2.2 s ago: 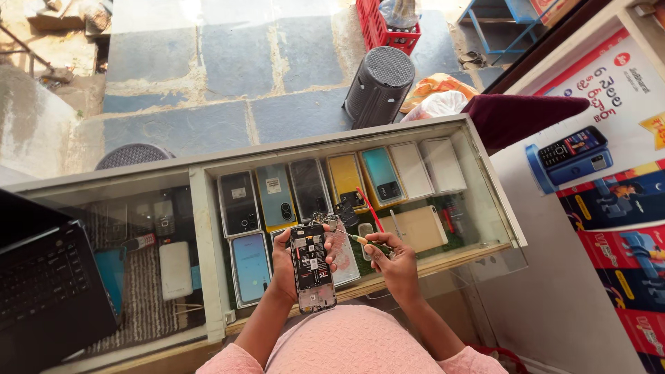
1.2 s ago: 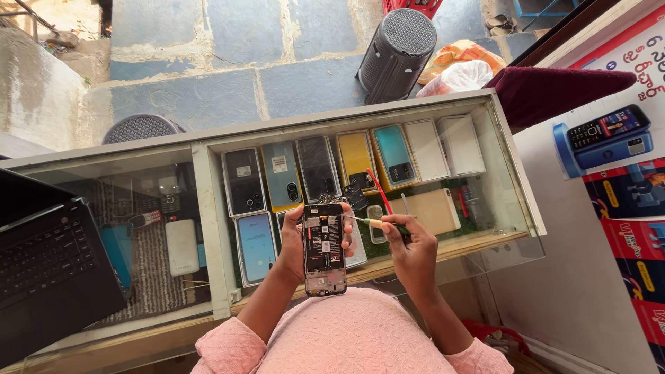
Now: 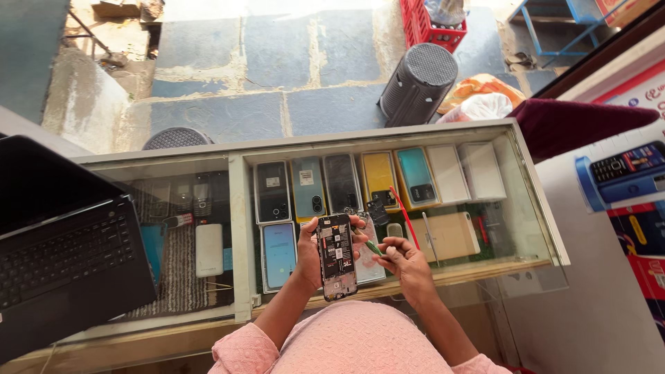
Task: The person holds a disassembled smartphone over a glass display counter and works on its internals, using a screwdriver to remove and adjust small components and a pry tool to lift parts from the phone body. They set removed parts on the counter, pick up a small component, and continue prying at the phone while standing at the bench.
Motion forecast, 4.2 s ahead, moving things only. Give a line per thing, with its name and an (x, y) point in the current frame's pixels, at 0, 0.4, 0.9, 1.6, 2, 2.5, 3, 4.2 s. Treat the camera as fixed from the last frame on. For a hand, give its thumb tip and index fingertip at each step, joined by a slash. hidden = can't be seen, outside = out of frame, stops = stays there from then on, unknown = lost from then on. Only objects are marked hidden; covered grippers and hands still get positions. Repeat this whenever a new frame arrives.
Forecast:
disassembled smartphone: (337, 257) (344, 260) (343, 256) (351, 261) (343, 261) stops
green and yellow screwdriver: (370, 245) (375, 249) (373, 241) (378, 241) (397, 237) (395, 235) (392, 230) (377, 237)
left hand: (314, 215)/(355, 218) (321, 220)/(362, 222) (315, 220)/(355, 217) (330, 221)/(372, 224) (325, 220)/(363, 220) (319, 217)/(359, 218) (318, 213)/(361, 218) (324, 215)/(361, 221)
right hand: (390, 246)/(384, 242) (383, 246)/(385, 246) (385, 243)/(387, 238) (381, 239)/(373, 236) (401, 240)/(402, 240) (397, 240)/(396, 232) (397, 237)/(399, 229) (378, 239)/(381, 232)

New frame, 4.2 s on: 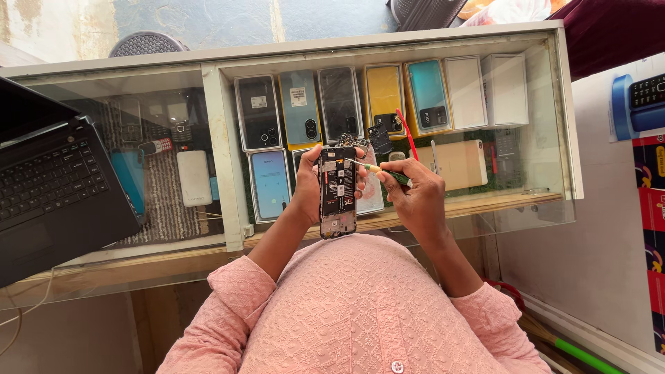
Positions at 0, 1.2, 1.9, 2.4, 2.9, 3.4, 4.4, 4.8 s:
left hand: (319, 143)/(361, 151) (339, 156)/(360, 163) (339, 154)/(360, 162) (338, 153)/(360, 166) stops

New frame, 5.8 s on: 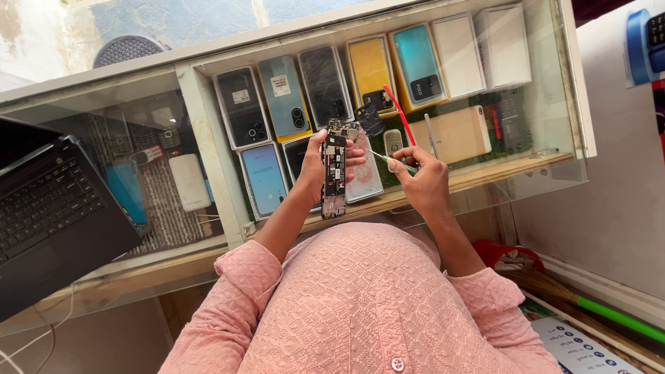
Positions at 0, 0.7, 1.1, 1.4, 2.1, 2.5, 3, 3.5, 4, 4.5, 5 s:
disassembled smartphone: (334, 177) (335, 179) (340, 186) (340, 186) (335, 187) (330, 187) (330, 191) (329, 182) stops
green and yellow screwdriver: (393, 161) (369, 154) (376, 155) (378, 156) (373, 153) (370, 152) (364, 154) (373, 157) (382, 147) (364, 149) (371, 148)
left hand: (322, 124)/(356, 138) (327, 128)/(357, 142) (338, 137)/(356, 148) (339, 135)/(359, 147) (330, 138)/(351, 149) (324, 138)/(345, 149) (322, 141)/(345, 153) (304, 133)/(346, 141) (308, 128)/(349, 137) (316, 130)/(353, 140) (315, 129)/(348, 139)
right hand: (390, 160)/(395, 158) (367, 154)/(372, 150) (372, 155)/(382, 158) (380, 153)/(380, 155) (375, 148)/(372, 141) (364, 158)/(366, 141) (365, 151)/(363, 149) (371, 163)/(374, 155) (380, 149)/(386, 147) (363, 151)/(368, 145) (368, 151)/(374, 146)

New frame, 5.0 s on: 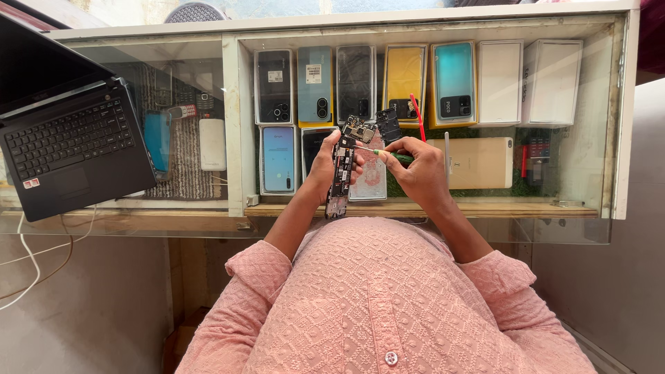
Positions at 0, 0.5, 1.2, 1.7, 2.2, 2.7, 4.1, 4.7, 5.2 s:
green and yellow screwdriver: (384, 154) (401, 159) (374, 149) (370, 150) (374, 151) (380, 156) (379, 157) (377, 156) (388, 154)
left hand: (335, 122)/(366, 140) (327, 122)/(366, 135) (329, 125)/(370, 139) (335, 126)/(370, 141) (340, 133)/(363, 145) (345, 136)/(364, 153) (342, 136)/(361, 153) stops
right hand: (381, 155)/(388, 152) (397, 158)/(404, 157) (371, 150)/(377, 145) (367, 150)/(373, 144) (372, 154)/(382, 151) (379, 156)/(381, 147) (378, 154)/(377, 152) (378, 155)/(377, 154) (384, 159)/(388, 153)

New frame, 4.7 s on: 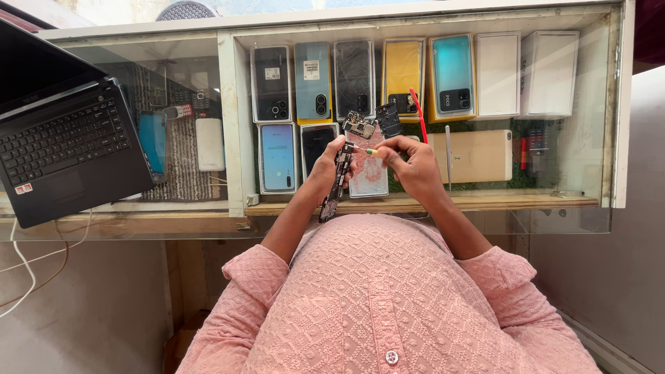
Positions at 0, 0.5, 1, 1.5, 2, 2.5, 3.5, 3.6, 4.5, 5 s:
disassembled smartphone: (337, 182) (335, 180) (351, 156) (329, 161) (303, 176) (299, 190) (318, 200) (320, 199) (355, 169) (358, 174)
green and yellow screwdriver: (377, 152) (388, 150) (380, 151) (423, 130) (467, 170) (441, 216) (424, 150) (434, 145) hidden hidden
left hand: (342, 132)/(360, 150) (342, 131)/(357, 145) (371, 163)/(344, 135) (355, 147)/(336, 140) (279, 134)/(316, 134) (267, 152)/(313, 146) (280, 159)/(346, 152) (281, 156)/(348, 150) (334, 120)/(379, 131) (349, 125)/(378, 145)
right hand: (379, 151)/(377, 149) (385, 154)/(388, 148) (379, 153)/(379, 143) (419, 132)/(424, 119) (463, 173)/(466, 159) (425, 211)/(433, 209) (413, 148)/(419, 144) (427, 147)/(432, 137) (373, 141)/(381, 140) (363, 138)/(358, 120)

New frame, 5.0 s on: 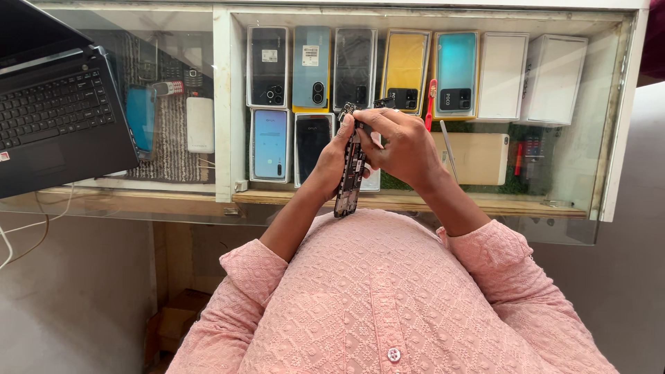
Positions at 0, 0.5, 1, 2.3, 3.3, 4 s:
small black phone component: (361, 124) (361, 121) (421, 123) hidden hidden hidden
left hand: (345, 117)/(373, 139) (340, 114)/(373, 136) (314, 114)/(370, 120) (346, 134)/(380, 142) (342, 124)/(379, 137) (355, 142)/(380, 124)
right hand: (358, 132)/(354, 114) (373, 121)/(368, 109) (423, 128)/(421, 122) (360, 148)/(366, 141) (367, 140)/(371, 132) (369, 140)/(373, 143)

